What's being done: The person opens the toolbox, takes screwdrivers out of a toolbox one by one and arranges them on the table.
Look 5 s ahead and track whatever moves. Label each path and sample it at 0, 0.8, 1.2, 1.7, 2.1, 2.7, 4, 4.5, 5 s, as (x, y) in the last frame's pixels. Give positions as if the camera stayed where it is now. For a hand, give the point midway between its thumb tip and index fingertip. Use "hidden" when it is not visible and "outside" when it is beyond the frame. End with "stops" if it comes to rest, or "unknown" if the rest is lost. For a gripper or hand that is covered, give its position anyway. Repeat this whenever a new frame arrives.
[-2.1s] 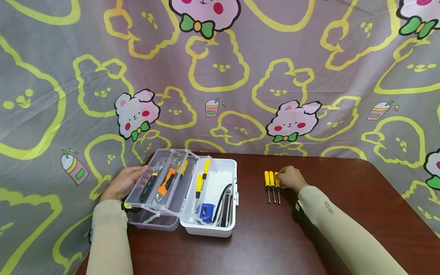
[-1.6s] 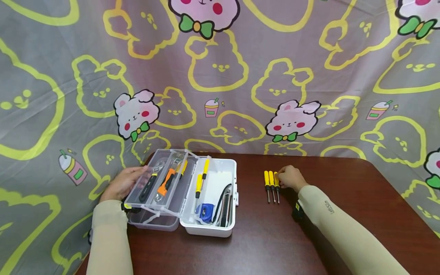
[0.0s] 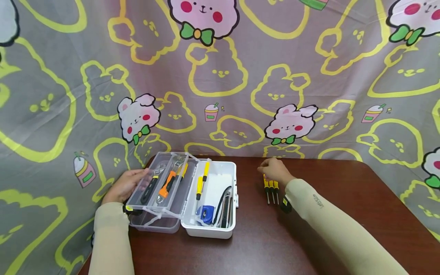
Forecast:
right hand: (259, 170) (245, 167) (238, 165) (226, 163) (219, 164) (209, 166) (191, 163) (187, 164) (183, 168)

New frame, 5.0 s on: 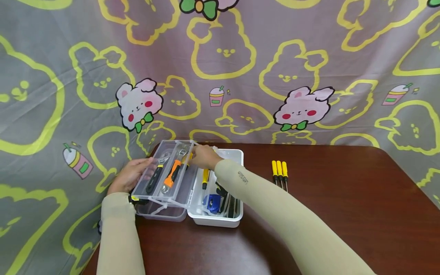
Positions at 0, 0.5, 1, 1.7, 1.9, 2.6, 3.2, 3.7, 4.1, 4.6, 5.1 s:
yellow and black screwdriver: (188, 163) (191, 161) (192, 161) (192, 157) (192, 156) (196, 153) (197, 153) (199, 154) (200, 154) (200, 153) (204, 151)
right hand: (188, 158) (187, 164) (187, 161) (192, 162) (195, 161) (195, 154) (196, 147) (196, 147) (196, 146) (197, 145) (201, 142)

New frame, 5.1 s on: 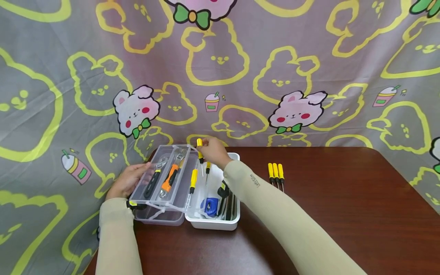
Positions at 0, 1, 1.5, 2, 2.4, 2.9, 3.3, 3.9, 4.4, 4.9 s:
yellow and black screwdriver: (201, 154) (214, 153) (222, 152) (232, 150) (238, 149) (243, 150) (250, 151) (258, 152) (265, 156) (271, 159)
right hand: (198, 145) (212, 143) (219, 141) (230, 139) (236, 139) (241, 139) (248, 140) (256, 142) (263, 146) (269, 149)

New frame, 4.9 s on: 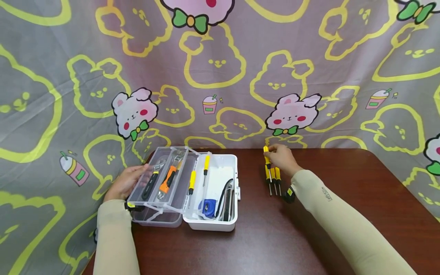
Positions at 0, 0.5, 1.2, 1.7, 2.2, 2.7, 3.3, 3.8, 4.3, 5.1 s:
yellow and black screwdriver: (267, 160) (273, 163) (277, 166) (281, 169) (283, 172) (284, 174) (284, 177) stops
right hand: (266, 151) (270, 152) (276, 156) (279, 159) (281, 162) (283, 164) (283, 167) stops

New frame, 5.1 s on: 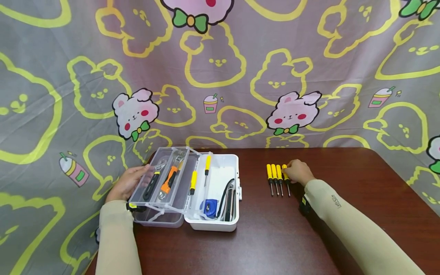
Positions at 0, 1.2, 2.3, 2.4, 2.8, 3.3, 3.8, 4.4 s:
right hand: (284, 170) (284, 167) (257, 152) (254, 151) (243, 150) (230, 148) (217, 150) (209, 153)

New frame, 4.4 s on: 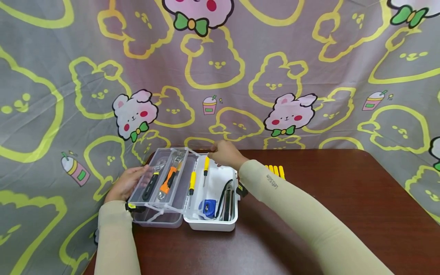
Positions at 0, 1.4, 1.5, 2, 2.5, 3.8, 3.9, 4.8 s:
yellow and black screwdriver: (192, 188) (192, 188) (192, 188) (192, 188) (191, 188) (193, 183) (193, 181) (197, 176)
right hand: (208, 153) (198, 171) (197, 172) (195, 175) (193, 176) (193, 174) (191, 172) (191, 164)

